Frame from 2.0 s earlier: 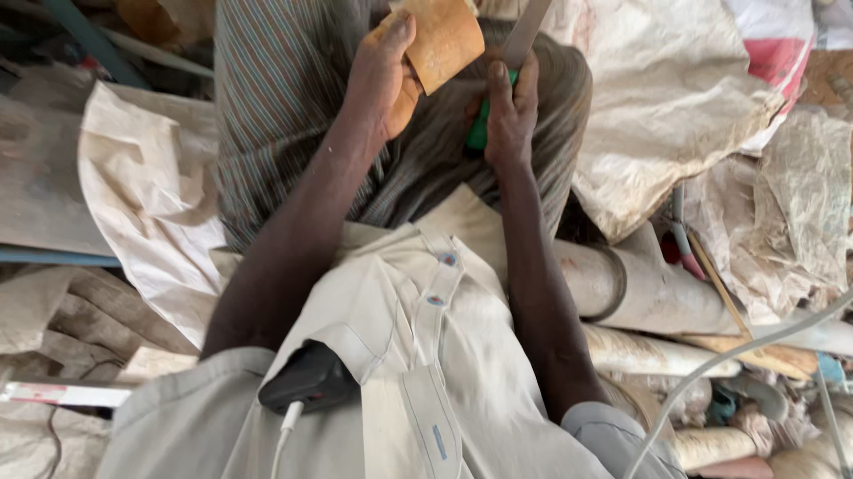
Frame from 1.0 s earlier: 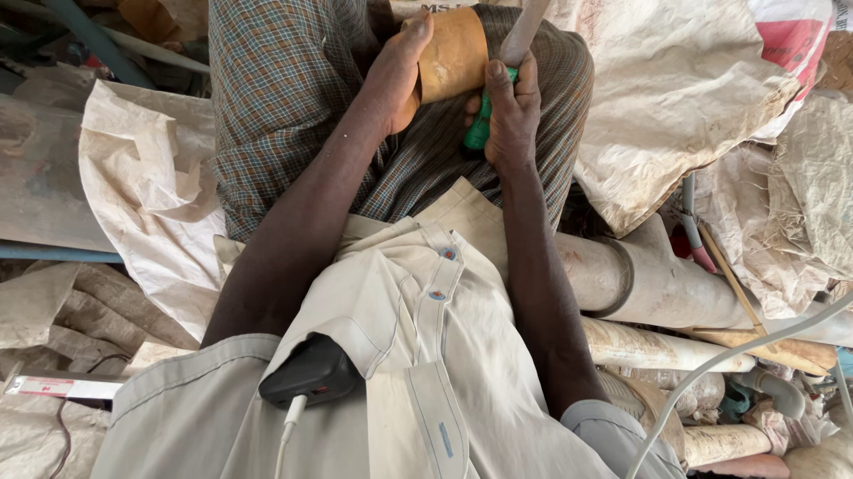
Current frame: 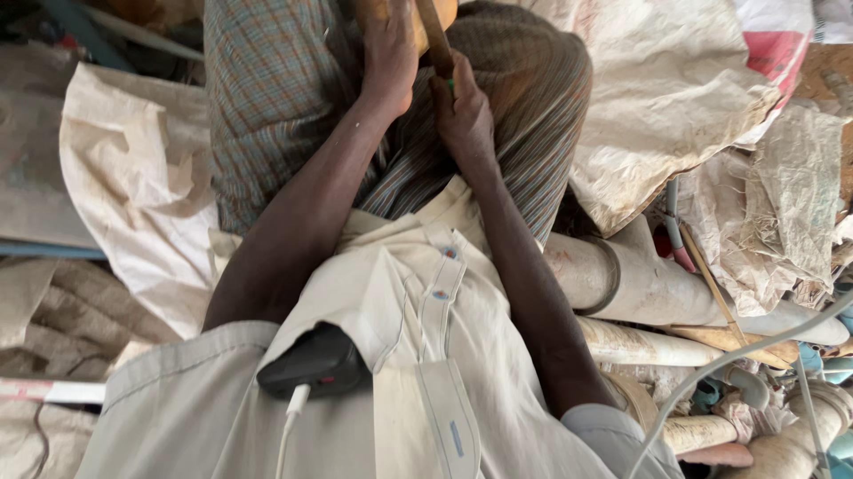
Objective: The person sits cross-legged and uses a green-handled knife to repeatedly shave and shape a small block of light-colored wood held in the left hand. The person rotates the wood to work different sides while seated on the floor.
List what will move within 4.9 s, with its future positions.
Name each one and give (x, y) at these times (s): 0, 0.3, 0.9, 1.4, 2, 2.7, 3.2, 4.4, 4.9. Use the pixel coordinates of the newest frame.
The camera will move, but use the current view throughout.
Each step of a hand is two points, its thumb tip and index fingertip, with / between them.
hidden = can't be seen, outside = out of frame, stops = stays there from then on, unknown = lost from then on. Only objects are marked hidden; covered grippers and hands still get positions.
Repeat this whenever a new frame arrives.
short tan hollow cylinder: (421, 16) (415, 12) (421, 23) (468, 34) (428, 26) (426, 18) stops
green-handled knife: (441, 61) (462, 44) (429, 74) (488, 81) (430, 78) (477, 68) (449, 73) (487, 63) (429, 80)
left hand: (401, 12)/outside (394, 5)/outside (393, 6)/(402, 4) (402, 20)/outside (391, 9)/(386, 2) (394, 6)/outside (416, 11)/outside (396, 5)/outside outside
right hand: (438, 73)/(448, 43) (460, 61)/(470, 32) (428, 97)/(436, 60) (458, 71)/(471, 45) (429, 99)/(434, 68) (466, 88)/(480, 57) (453, 97)/(458, 65) (472, 78)/(485, 43) (435, 106)/(439, 71)

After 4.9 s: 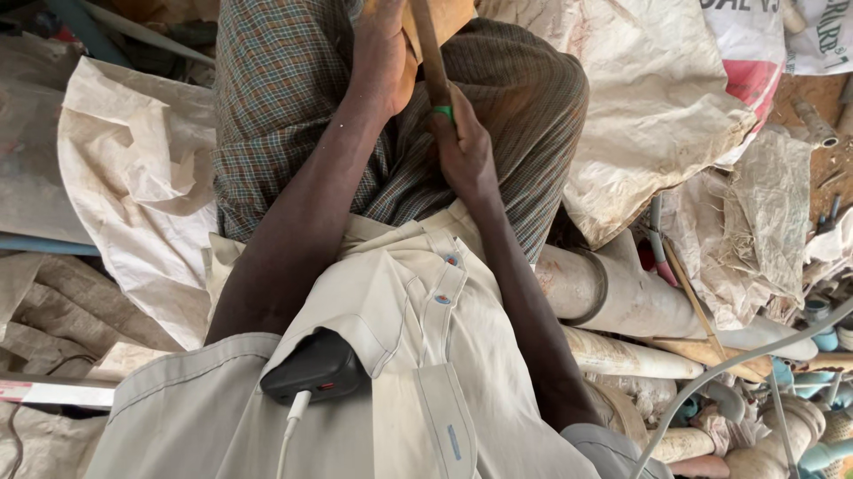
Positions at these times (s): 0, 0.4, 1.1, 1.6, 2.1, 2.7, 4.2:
short tan hollow cylinder: (437, 21) (468, 37) (432, 26) (427, 32) (446, 31) (472, 46) (452, 34)
green-handled knife: (437, 88) (490, 80) (457, 69) (470, 89) (485, 67) (525, 56) (449, 88)
left hand: outside (415, 15)/outside (412, 12)/(423, 18) (383, 9)/outside (409, 11)/outside (428, 17)/(450, 5) (418, 15)/(410, 1)
right hand: (442, 114)/(447, 79) (479, 79)/(488, 54) (456, 81)/(470, 48) (464, 107)/(481, 79) (475, 78)/(494, 47) (509, 65)/(517, 35) (448, 107)/(447, 88)

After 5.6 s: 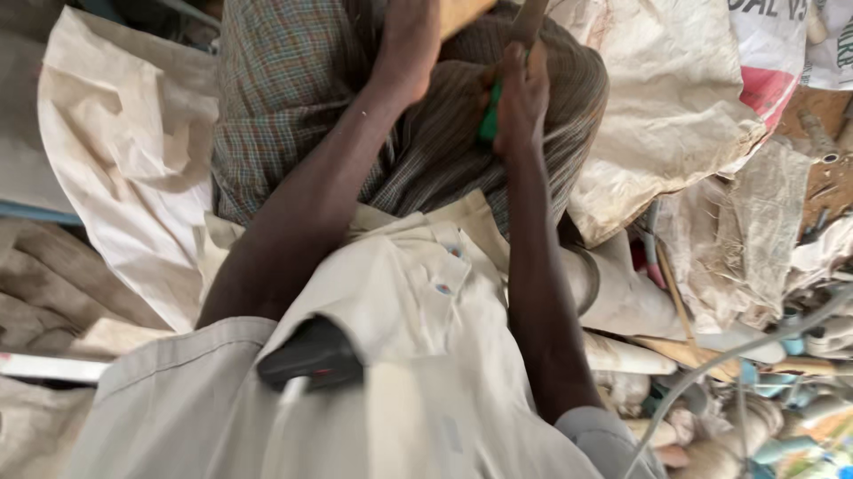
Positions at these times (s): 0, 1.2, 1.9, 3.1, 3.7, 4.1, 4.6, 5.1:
short tan hollow cylinder: (460, 13) (454, 9) (443, 13) (481, 34) (478, 70) (487, 56) (485, 50) (479, 39)
green-handled knife: (517, 51) (458, 76) (474, 71) (516, 76) (529, 86) (541, 88) (541, 90) (552, 97)
left hand: (446, 21)/outside outside outside (464, 20)/(465, 31) (475, 32)/(460, 59) (458, 22)/outside (484, 55)/outside (450, 13)/outside
right hand: (518, 53)/(508, 53) (457, 104)/(465, 74) (468, 90)/(483, 60) (501, 87)/(517, 55) (515, 88)/(516, 79) (535, 88)/(536, 83) (529, 93)/(531, 82) (554, 111)/(548, 81)

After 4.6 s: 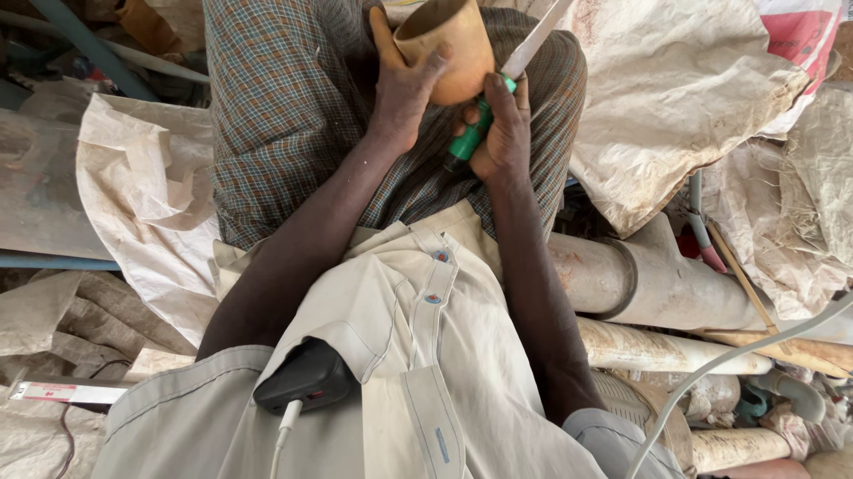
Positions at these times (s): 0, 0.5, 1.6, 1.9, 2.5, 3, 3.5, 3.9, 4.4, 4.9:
short tan hollow cylinder: (448, 48) (442, 39) (457, 47) (467, 53) (466, 55) (466, 65) (460, 64) (471, 64) (465, 52) (442, 38)
green-handled knife: (508, 75) (515, 78) (516, 25) (529, 23) (511, 37) (477, 70) (479, 66) (503, 50) (506, 52) (483, 44)
left hand: (444, 51)/(376, 8) (400, 18)/outside (412, 10)/(455, 24) (422, 17)/(443, 18) (421, 26)/(441, 25) (439, 33)/(445, 29) (440, 33)/(450, 27) (436, 28)/(446, 25) (437, 35)/(436, 8) (419, 24)/(427, 18)
right hand: (495, 79)/(498, 69) (517, 91)/(511, 64) (521, 38)/(513, 37) (525, 47)/(519, 50) (506, 56)/(500, 37) (498, 74)/(493, 65) (500, 76)/(498, 79) (517, 57)/(524, 37) (508, 59)/(508, 42) (485, 55)/(482, 53)

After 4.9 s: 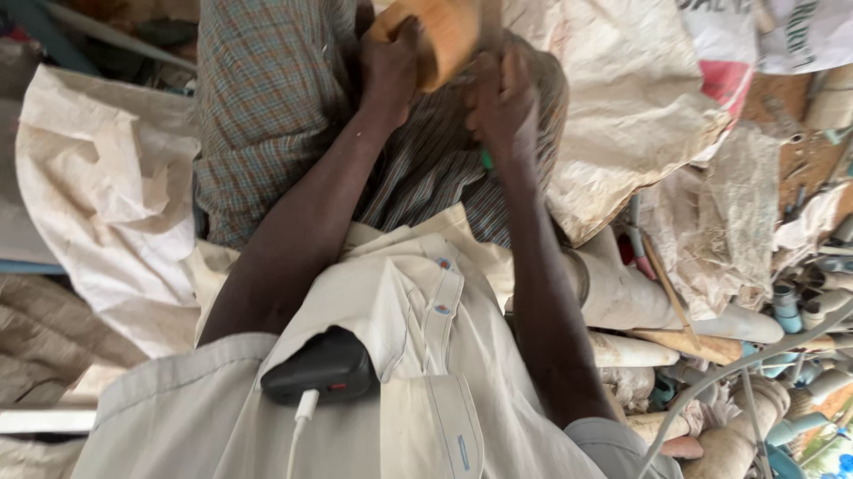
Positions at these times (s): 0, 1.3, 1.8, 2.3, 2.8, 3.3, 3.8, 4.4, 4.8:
short tan hollow cylinder: (437, 37) (438, 37) (431, 37) (451, 36) (454, 69) (461, 68) (437, 55) (416, 36) (413, 35)
green-handled knife: (490, 51) (456, 68) (483, 58) (510, 62) (510, 80) (515, 81) (497, 82) (458, 59) (439, 58)
left hand: (416, 20)/(423, 15) (406, 21)/(414, 28) (398, 26)/(388, 14) (404, 24)/(403, 19) (427, 43)/(415, 8) (427, 37)/(425, 41) (410, 17)/(410, 13) (393, 17)/outside (395, 7)/(402, 11)
right hand: (493, 61)/(487, 59) (465, 88)/(456, 89) (468, 78)/(467, 78) (505, 69)/(499, 78) (500, 76)/(500, 63) (503, 75)/(504, 73) (486, 81)/(487, 65) (449, 96)/(460, 63) (442, 84)/(453, 43)

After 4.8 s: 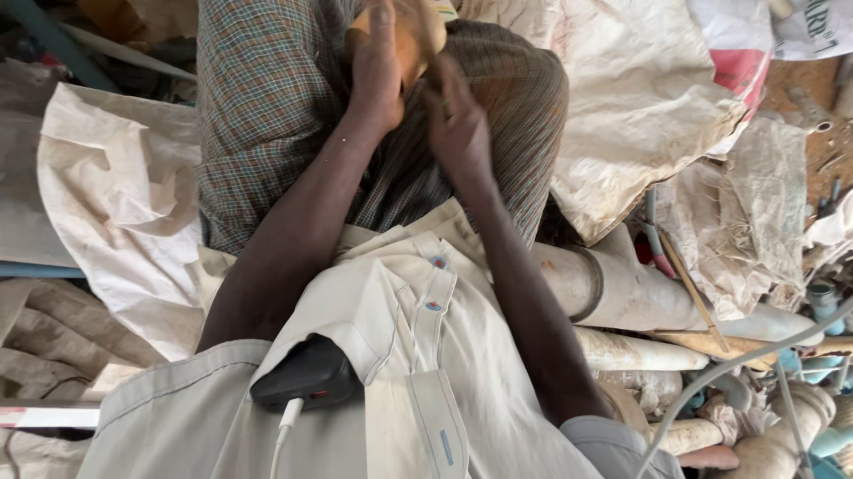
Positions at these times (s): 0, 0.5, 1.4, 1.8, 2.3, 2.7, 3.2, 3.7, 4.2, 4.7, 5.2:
short tan hollow cylinder: (411, 40) (416, 32) (409, 27) (422, 25) (407, 30) (397, 35) (403, 38) (390, 43) (394, 35) (396, 26) (407, 32)
green-handled knife: (432, 61) (444, 63) (422, 66) (458, 62) (451, 50) (445, 69) (452, 80) (438, 81) (420, 82) (438, 71) (433, 85)
left hand: (390, 14)/(400, 18) (364, 11)/(374, 6) (349, 1)/outside outside (354, 2)/outside (349, 2)/outside (358, 14)/(355, 9) (357, 20)/(350, 1) (370, 21)/(363, 6) (370, 17)/(375, 2) (389, 32)/outside
right hand: (436, 86)/(445, 46) (430, 89)/(437, 50) (426, 94)/(436, 52) (448, 82)/(457, 42) (442, 76)/(455, 38) (438, 81)/(456, 40) (440, 101)/(452, 67) (427, 105)/(443, 65) (423, 112)/(428, 65) (432, 97)/(444, 59) (427, 107)/(444, 65)

